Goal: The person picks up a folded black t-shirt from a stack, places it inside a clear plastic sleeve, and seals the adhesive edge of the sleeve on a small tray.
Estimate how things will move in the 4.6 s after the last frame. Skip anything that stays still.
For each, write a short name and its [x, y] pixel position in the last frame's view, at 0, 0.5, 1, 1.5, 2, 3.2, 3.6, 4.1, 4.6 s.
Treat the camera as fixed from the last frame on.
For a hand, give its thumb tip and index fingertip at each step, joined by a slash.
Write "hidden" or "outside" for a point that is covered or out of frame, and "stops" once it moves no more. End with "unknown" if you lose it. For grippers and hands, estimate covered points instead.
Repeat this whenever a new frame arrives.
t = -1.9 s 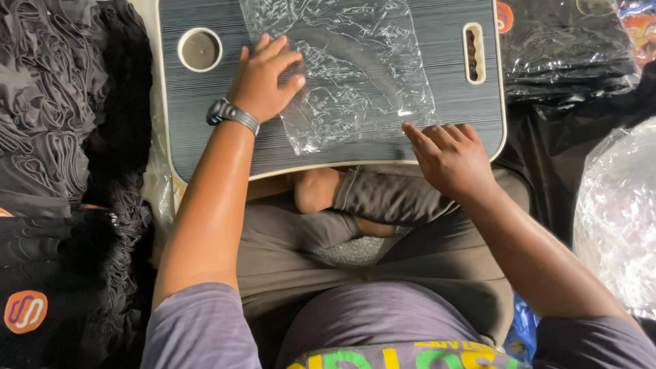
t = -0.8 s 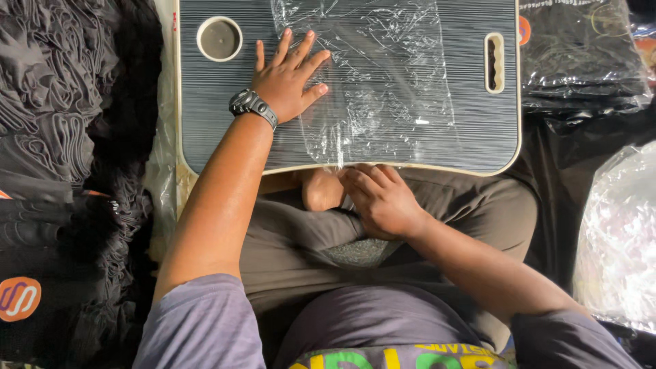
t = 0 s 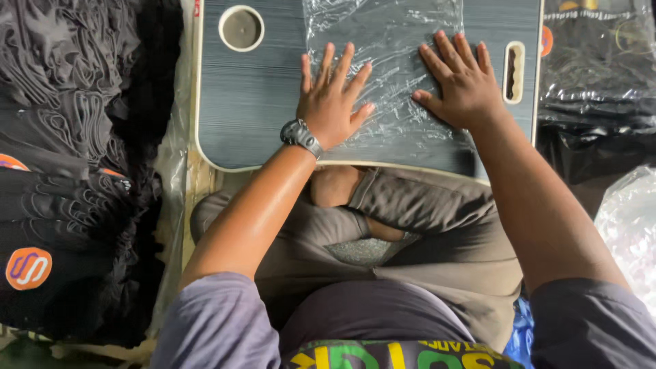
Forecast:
clear plastic sleeve: [387, 70] [385, 75] [385, 90] stops
folded black t-shirt: [46, 246] [46, 246] [46, 246] [45, 243] [44, 241] [384, 241] [385, 218] [390, 224] [385, 231]
left hand: [374, 116]/[369, 82] [314, 149]/[310, 116] [3, 282]/[8, 276] unknown
right hand: [414, 107]/[423, 58] [422, 101]/[434, 44] [301, 192]/[304, 187] [77, 240]/[50, 212] [87, 236]/[55, 207] [408, 301]/[376, 279] [389, 265]/[432, 223] [412, 278]/[408, 254] [419, 263]/[407, 254]

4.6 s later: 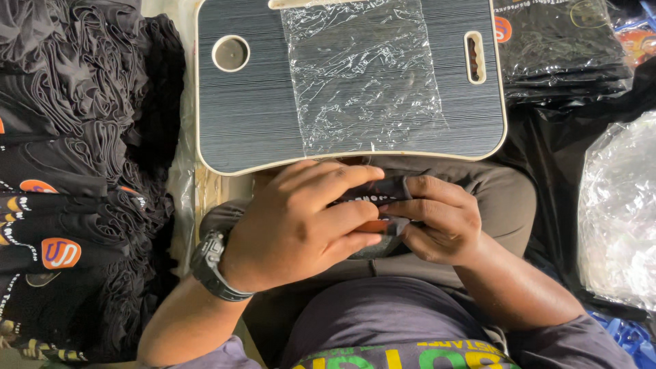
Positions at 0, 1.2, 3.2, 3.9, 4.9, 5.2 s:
clear plastic sleeve: [364, 76] [363, 71] [438, 95] [468, 92] [358, 97] [360, 93]
folded black t-shirt: [377, 210] [402, 183] [402, 96] [426, 98] [340, 121] [338, 113]
left hand: [380, 237]/[366, 218] [347, 125]/[350, 124] [377, 204]/[349, 156] [375, 193]/[370, 161] [309, 109]/[324, 109] [322, 111]/[320, 117]
right hand: [399, 218]/[388, 212] [404, 193]/[405, 182] [439, 62]/[438, 54] [472, 27]/[511, 16] [334, 137]/[325, 113] [329, 135]/[327, 123]

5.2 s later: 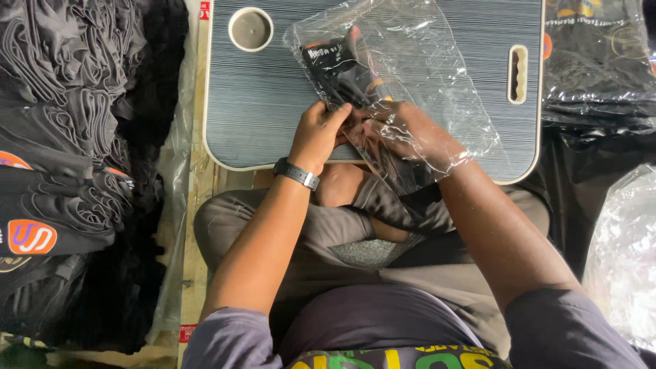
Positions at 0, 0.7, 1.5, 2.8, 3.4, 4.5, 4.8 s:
clear plastic sleeve: [395, 92] [393, 95] [394, 71] [383, 72] [382, 64] [393, 64] [395, 65]
folded black t-shirt: [369, 113] [390, 100] [392, 77] [381, 76] [382, 60] [392, 64] [394, 63]
left hand: [350, 107]/[344, 112] [347, 113]/[338, 123] [334, 37]/[319, 8] [382, 178]/[388, 180] [384, 171]/[395, 176] [329, 165]/[332, 155] [325, 162]/[326, 159]
right hand: [359, 138]/[357, 123] [442, 106]/[448, 106] [403, 164]/[395, 125] [365, 160]/[374, 120] [363, 128]/[372, 89] [437, 178]/[442, 157] [450, 168]/[449, 161]

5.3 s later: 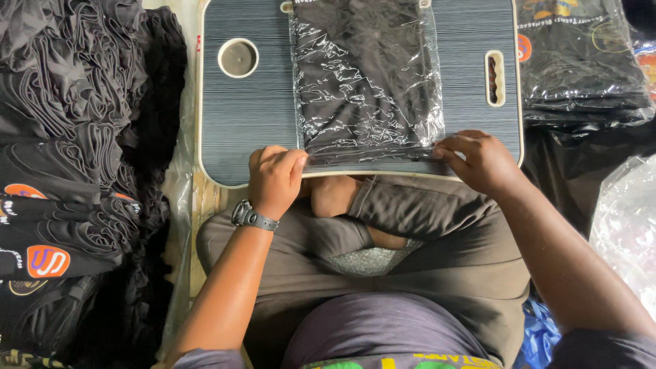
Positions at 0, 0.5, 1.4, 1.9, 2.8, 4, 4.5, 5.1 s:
clear plastic sleeve: [367, 80] [364, 73] [372, 77] [379, 132] hidden [585, 56] stops
folded black t-shirt: [366, 78] [363, 73] [371, 77] [378, 132] hidden [583, 56] stops
left hand: [303, 165]/[305, 163] [303, 159]/[303, 141] [306, 164]/[316, 152] [281, 141]/[278, 130] [292, 148]/[283, 136] [300, 147]/[294, 134] unknown
right hand: [439, 157]/[442, 155] [429, 146]/[442, 126] [363, 192]/[369, 139] [428, 194]/[407, 169] outside [580, 163]/[626, 144] [614, 261]/[624, 246] outside

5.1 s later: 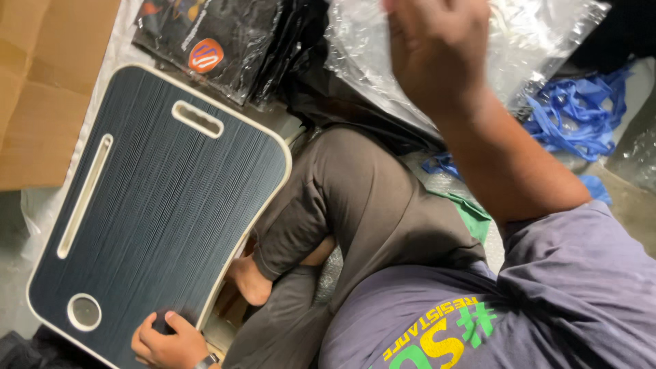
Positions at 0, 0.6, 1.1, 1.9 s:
clear plastic sleeve: [482, 51] [137, 215] [143, 242] [144, 239]
left hand: [171, 323]/[158, 324] [163, 318]/[148, 321] [159, 320]/[121, 319] [158, 251]/[130, 229]
right hand: [398, 8]/[407, 29] [175, 256]/[172, 251] [209, 247]/[186, 246] [224, 225]/[214, 215]

